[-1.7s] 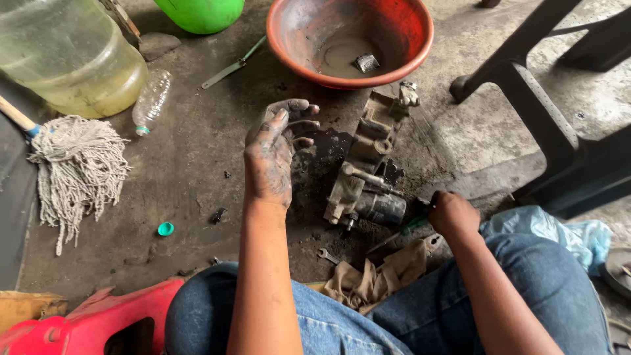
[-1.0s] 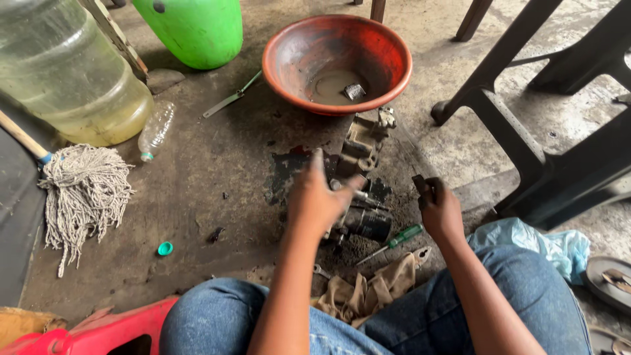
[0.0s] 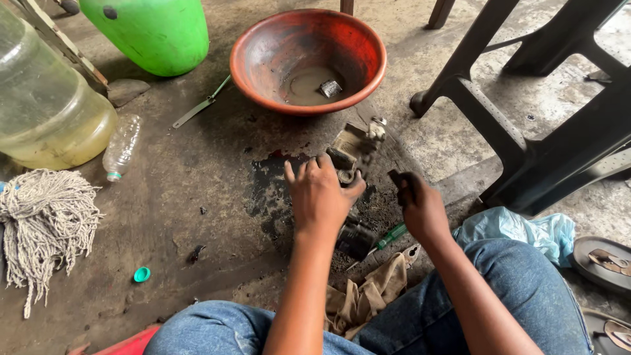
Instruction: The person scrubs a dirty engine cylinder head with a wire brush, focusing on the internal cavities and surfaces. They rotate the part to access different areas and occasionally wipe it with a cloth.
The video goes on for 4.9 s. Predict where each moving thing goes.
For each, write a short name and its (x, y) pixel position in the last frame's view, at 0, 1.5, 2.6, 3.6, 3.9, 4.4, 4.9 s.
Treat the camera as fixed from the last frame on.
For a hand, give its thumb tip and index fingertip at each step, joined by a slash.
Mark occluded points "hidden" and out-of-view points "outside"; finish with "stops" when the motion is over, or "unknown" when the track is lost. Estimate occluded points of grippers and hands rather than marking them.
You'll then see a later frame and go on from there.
dirty metal engine cylinder head: (350, 182) (355, 196) (348, 207) (348, 207) (348, 207) (348, 207) (361, 201)
small dark wire brush: (397, 179) (432, 188) (450, 173) (620, 191) (486, 196) (442, 195) (429, 193)
left hand: (360, 176)/(326, 164) (348, 219)/(336, 171) (354, 218)/(349, 173) (390, 281)/(382, 281) (452, 226)/(441, 231) (340, 147)/(356, 130) (351, 152)/(352, 143)
right hand: (401, 184)/(396, 181) (436, 199)/(430, 182) (454, 184)/(446, 171) outside (484, 191)/(479, 177) (450, 204)/(450, 187) (439, 204)/(432, 184)

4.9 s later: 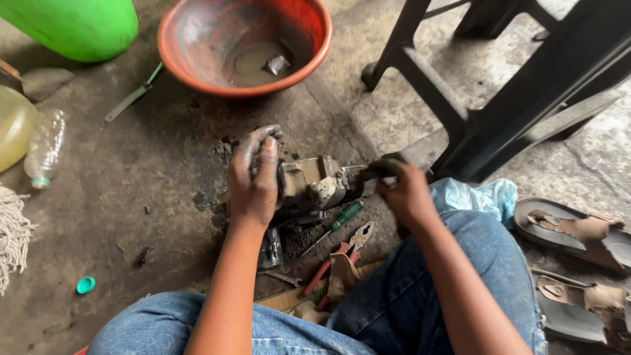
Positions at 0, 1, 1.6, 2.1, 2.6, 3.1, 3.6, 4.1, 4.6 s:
left hand: (270, 142)/(276, 131) (295, 148)/(278, 135) (298, 151)/(278, 136) (298, 147)/(276, 133) (298, 147)/(277, 134) (298, 149)/(279, 136) (299, 149)/(278, 135) (299, 147)/(279, 136) (297, 154)/(279, 132)
right hand: (379, 185)/(371, 165) (367, 186)/(359, 171) (364, 180)/(358, 165) (376, 186)/(367, 171) (377, 185)/(369, 171) (372, 183)/(364, 169) (370, 183)/(365, 169) (379, 189)/(372, 174) (368, 192)/(366, 178)

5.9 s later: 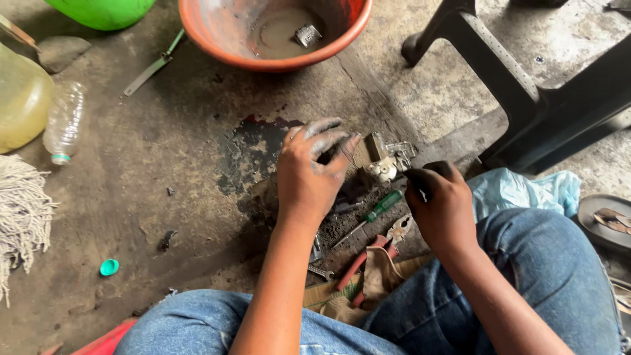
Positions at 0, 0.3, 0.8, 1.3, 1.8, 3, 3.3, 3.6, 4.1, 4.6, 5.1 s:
small dark wire brush: (408, 176) (406, 173) (412, 171) (410, 169) (411, 165) (409, 164) (419, 158) (413, 150) (415, 152) (413, 158) (410, 161)
right hand: (410, 184)/(408, 172) (408, 179)/(409, 168) (409, 181)/(410, 165) (410, 181)/(410, 164) (408, 179)/(409, 162) (410, 176)/(407, 159) (426, 171)/(421, 157) (419, 161)/(413, 147) (423, 162)/(415, 149) (421, 167)/(411, 154) (421, 173)/(409, 157)

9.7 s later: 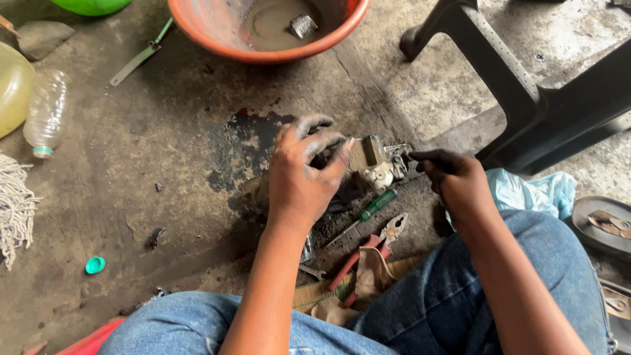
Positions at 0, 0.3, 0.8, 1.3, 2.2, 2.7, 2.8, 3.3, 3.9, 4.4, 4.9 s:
dirty metal engine cylinder head: (346, 179) (347, 180) (346, 179) (347, 180) (353, 170) stops
small dark wire brush: (415, 158) (417, 158) (416, 162) (425, 158) (403, 172) (395, 167) (402, 171) (400, 159) (404, 164) (394, 153) (406, 164)
right hand: (427, 166)/(415, 156) (426, 161)/(414, 154) (428, 165)/(418, 162) (435, 165)/(424, 155) (406, 182)/(397, 168) (401, 178)/(394, 168) (405, 175)/(394, 166) (407, 172)/(395, 155) (415, 183)/(399, 158) (408, 173)/(397, 156) (412, 181)/(396, 159)

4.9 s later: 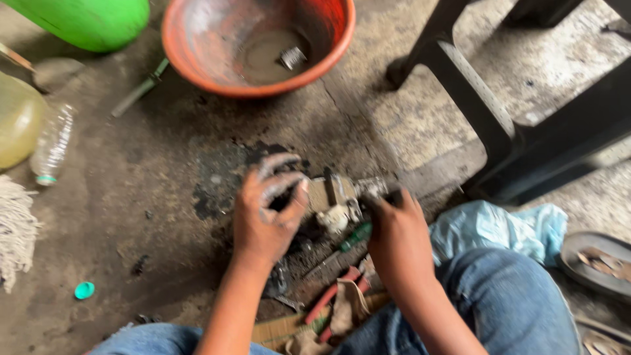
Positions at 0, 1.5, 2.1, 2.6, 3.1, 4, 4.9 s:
dirty metal engine cylinder head: (312, 207) (320, 217) (327, 216) (321, 230) (319, 221) (313, 216) (326, 208)
small dark wire brush: (371, 200) (397, 164) (390, 174) (382, 184) (383, 198) (364, 193) (365, 198)
left hand: (304, 185)/(302, 175) (326, 190)/(315, 172) (331, 187)/(322, 167) (317, 191)/(312, 180) (313, 188)/(309, 179) (307, 188)/(304, 181) (315, 181)/(311, 178)
right hand: (377, 217)/(361, 195) (406, 185)/(404, 179) (409, 187)/(407, 178) (393, 207)/(388, 187) (375, 207)/(380, 192) (375, 212)/(370, 193) (371, 211)/(362, 192)

